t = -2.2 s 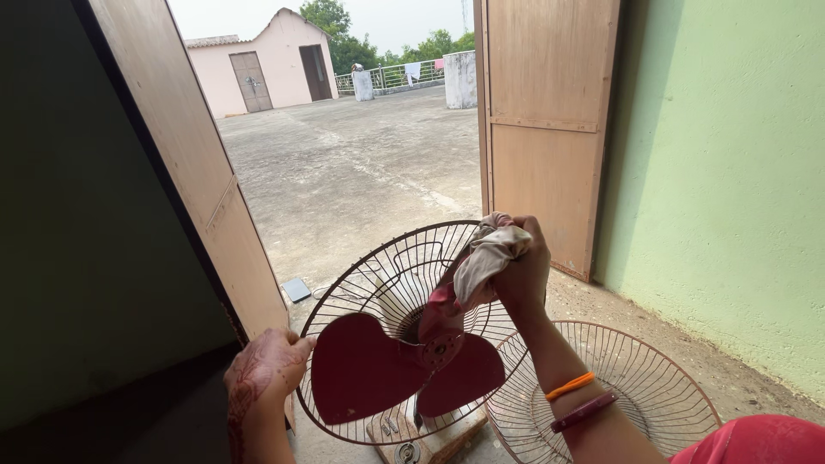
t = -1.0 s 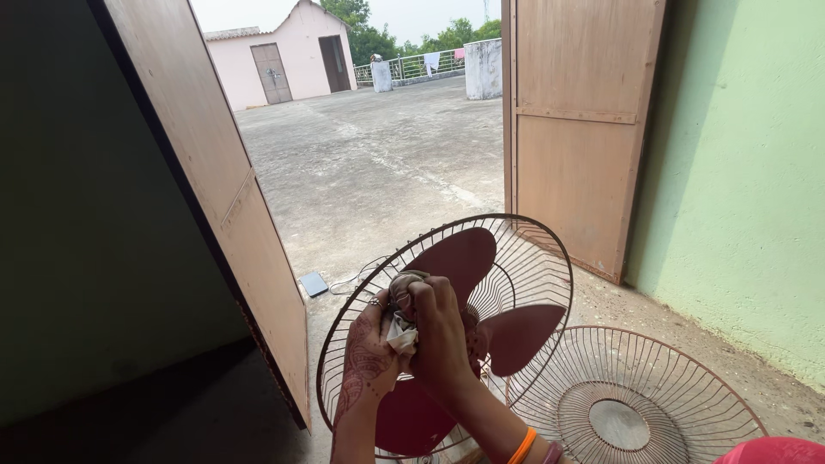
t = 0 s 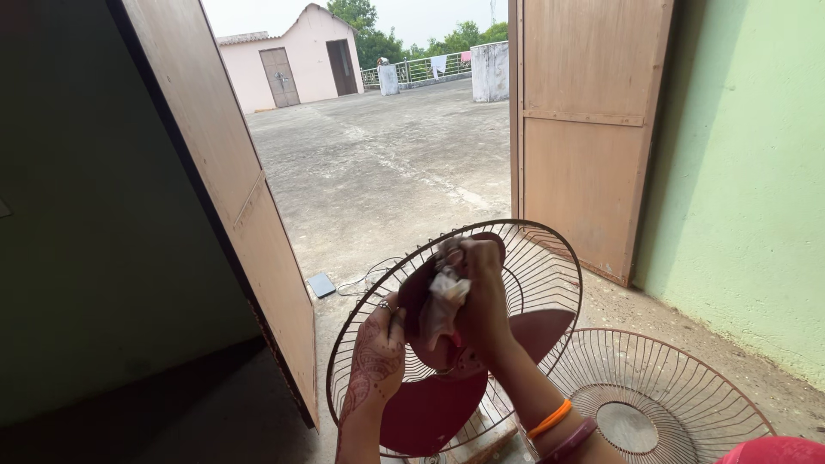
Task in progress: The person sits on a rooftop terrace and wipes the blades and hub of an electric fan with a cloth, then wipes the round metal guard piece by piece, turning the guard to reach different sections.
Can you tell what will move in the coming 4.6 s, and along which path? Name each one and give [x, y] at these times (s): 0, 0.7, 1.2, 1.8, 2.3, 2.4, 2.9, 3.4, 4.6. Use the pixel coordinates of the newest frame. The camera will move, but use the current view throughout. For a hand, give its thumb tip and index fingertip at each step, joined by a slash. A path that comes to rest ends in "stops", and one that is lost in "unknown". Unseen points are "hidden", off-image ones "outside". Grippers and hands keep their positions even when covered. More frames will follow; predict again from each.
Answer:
crumpled white and pink cloth: [446, 286] [401, 343] [437, 293] [469, 278] [480, 288] [471, 294] [445, 302] [447, 313] [435, 298]
left hand: [398, 308]/[400, 295] [376, 308]/[376, 296] [375, 318]/[379, 300] [376, 321]/[383, 310] [400, 325]/[374, 306] [404, 323]/[375, 303] [416, 315]/[399, 295] [396, 293]/[400, 277] [376, 298]/[393, 306]
right hand: [436, 282]/[455, 247] [397, 353]/[394, 319] [433, 286]/[441, 254] [464, 265]/[483, 242] [476, 272]/[493, 254] [473, 275]/[487, 247] [430, 288]/[435, 261] [441, 307]/[461, 274] [426, 288]/[441, 261]

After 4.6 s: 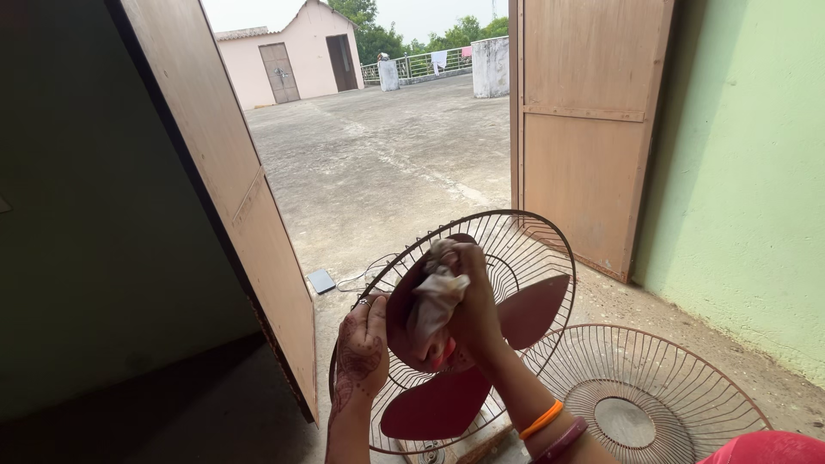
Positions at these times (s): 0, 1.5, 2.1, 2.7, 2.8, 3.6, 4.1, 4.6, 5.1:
crumpled white and pink cloth: [437, 294] [420, 319] [414, 357] [519, 279] [508, 286] [484, 288] [473, 265] [476, 278] [482, 276]
left hand: [379, 293]/[395, 302] [385, 291]/[405, 311] [375, 279]/[388, 299] [341, 337]/[335, 343] [359, 318]/[353, 320] [407, 305]/[411, 302] [416, 309]/[425, 288] [434, 303]/[445, 287] [427, 308]/[440, 289]
right hand: [428, 284]/[443, 257] [410, 317]/[422, 286] [415, 357]/[413, 323] [518, 263]/[552, 249] [510, 273]/[537, 259] [481, 268]/[497, 254] [462, 252]/[467, 226] [461, 280]/[454, 252] [470, 275]/[482, 239]

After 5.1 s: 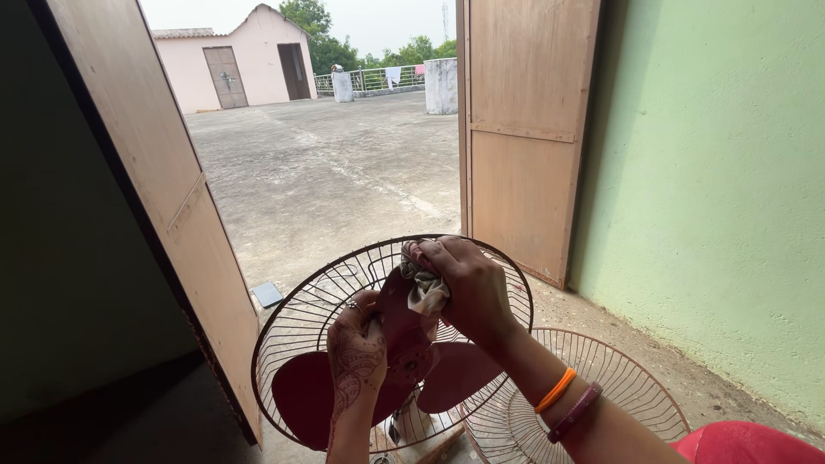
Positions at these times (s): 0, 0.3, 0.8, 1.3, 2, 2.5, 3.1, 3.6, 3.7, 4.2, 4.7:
crumpled white and pink cloth: [424, 284] [433, 281] [429, 311] [454, 273] [463, 272] [427, 309] [441, 283] [477, 347] [463, 359] [443, 411] [449, 397]
table fan with maroon blades: [400, 351] [403, 351] [401, 342] [406, 333] [412, 337] [411, 338] [414, 335] [416, 336] [423, 333] [430, 332] [423, 343]
left hand: [372, 317]/[385, 298] [366, 318]/[377, 300] [354, 321]/[347, 311] [403, 287]/[348, 221] [371, 304]/[348, 251] [354, 303]/[353, 250] [359, 299]/[362, 252] [383, 288]/[369, 244] [372, 294]/[379, 244] [373, 295]/[379, 246] [362, 310]/[374, 251]
right hand: [412, 283]/[424, 248] [418, 264]/[435, 251] [426, 322]/[437, 283] [456, 270]/[463, 259] [461, 272]/[469, 253] [430, 313]/[421, 299] [445, 284]/[440, 274] [479, 337]/[489, 329] [460, 359]/[473, 341] [441, 399]/[439, 377] [447, 393]/[453, 372]

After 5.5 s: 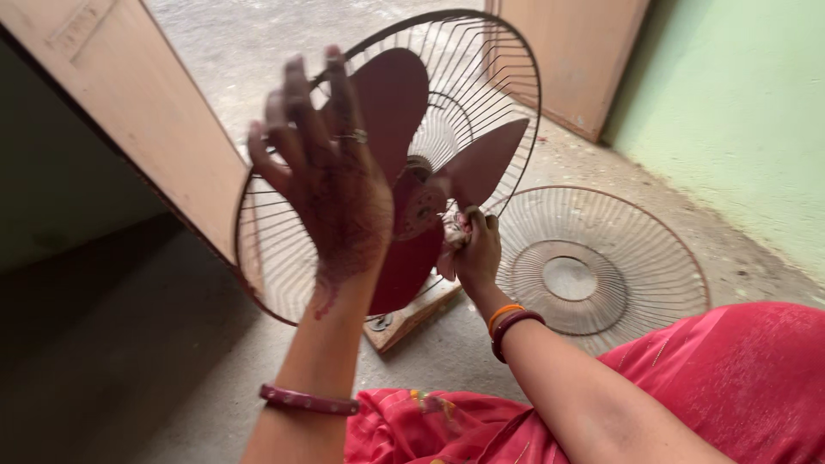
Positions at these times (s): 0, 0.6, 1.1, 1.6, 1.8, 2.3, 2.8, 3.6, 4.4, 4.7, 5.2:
crumpled white and pink cloth: [454, 238] [436, 281] [438, 271] [446, 201] [424, 204] [408, 176] [526, 284] [589, 290] [631, 230] [607, 205] [631, 199]
table fan with maroon blades: [407, 193] [399, 186] [405, 189] [401, 186] [394, 183] [399, 180] [400, 194] [432, 178] stops
round wire fan guard: [572, 276] [572, 276] [572, 276] [572, 276] [572, 276] [572, 276] [572, 276] [626, 263] [655, 293] [663, 290] [631, 270]
left hand: [333, 130]/[327, 56] [324, 115]/[319, 43] [334, 121]/[327, 35] [346, 129]/[312, 28] [339, 124]/[310, 29] [355, 131]/[313, 35] [499, 92]/outside [582, 232]/[554, 208] [587, 224]/[555, 192] [614, 212]/[610, 186] [621, 202]/[632, 167]
right hand: [460, 236]/[464, 219] [433, 263]/[434, 254] [438, 246]/[433, 255] [456, 196]/[459, 178] [416, 223]/[422, 200] [382, 227]/[388, 198] [549, 292]/[550, 272] [588, 306]/[590, 299] [652, 205]/[647, 198] [600, 217]/[607, 194] [634, 194]/[658, 181]

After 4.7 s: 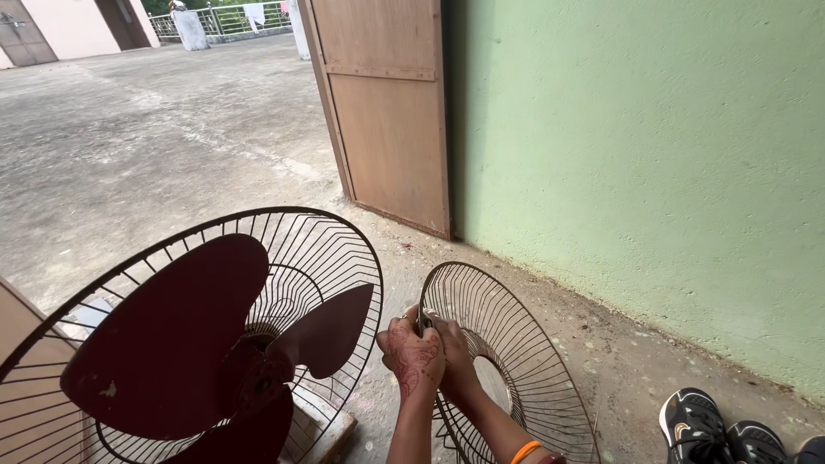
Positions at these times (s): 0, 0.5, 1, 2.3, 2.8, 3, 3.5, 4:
crumpled white and pink cloth: [427, 322] [444, 310] [461, 356] [455, 252] [391, 288] [529, 239] [409, 296] [449, 277]
round wire fan guard: [500, 380] [468, 376] [477, 362] [471, 368] [454, 370] [492, 378] [467, 382] [479, 389]
left hand: [430, 330]/[422, 307] [424, 326]/[423, 292] [393, 336]/[399, 299] [423, 328]/[434, 292] [400, 331]/[399, 291] [438, 357]/[461, 309] [411, 333]/[412, 293] [416, 344]/[442, 299]
right hand: [425, 335]/[425, 313] [444, 306]/[459, 289] [458, 355]/[471, 339] [458, 261]/[473, 241] [398, 291]/[401, 279] [532, 234]/[544, 226] [409, 304]/[413, 288] [445, 289]/[440, 261]

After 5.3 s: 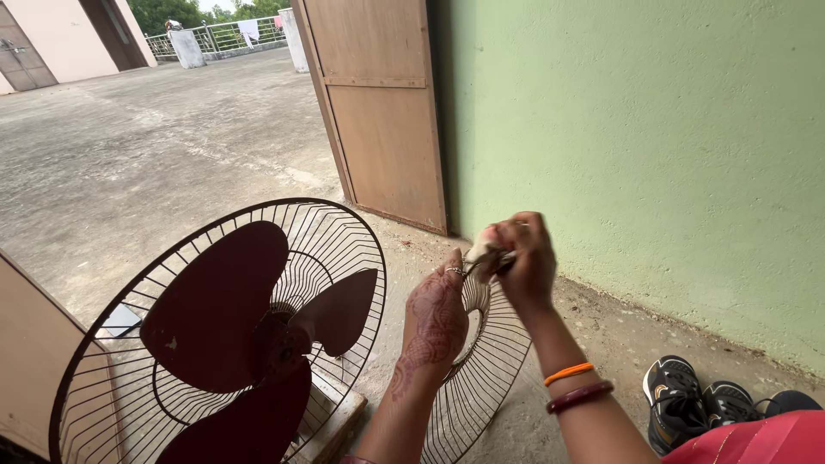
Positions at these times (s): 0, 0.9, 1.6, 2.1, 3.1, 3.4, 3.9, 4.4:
crumpled white and pink cloth: [486, 255] [480, 261] [529, 270] [443, 289] [447, 304] [447, 291] [438, 317] [446, 303]
round wire fan guard: [472, 342] [478, 343] [459, 346] [456, 345] [455, 353] [452, 358] stops
left hand: [447, 281]/[460, 249] [442, 297]/[467, 262] [437, 307]/[431, 265] [419, 311]/[415, 270] [442, 301]/[427, 269] [446, 279]/[430, 262] [437, 287]/[426, 261] [451, 284]/[431, 255]
right hand: [494, 236]/[504, 234] [468, 261]/[477, 250] [538, 272]/[552, 264] [432, 303]/[447, 276] [432, 302]/[441, 299] [439, 287]/[447, 281] [428, 312]/[442, 298] [423, 307]/[429, 304]

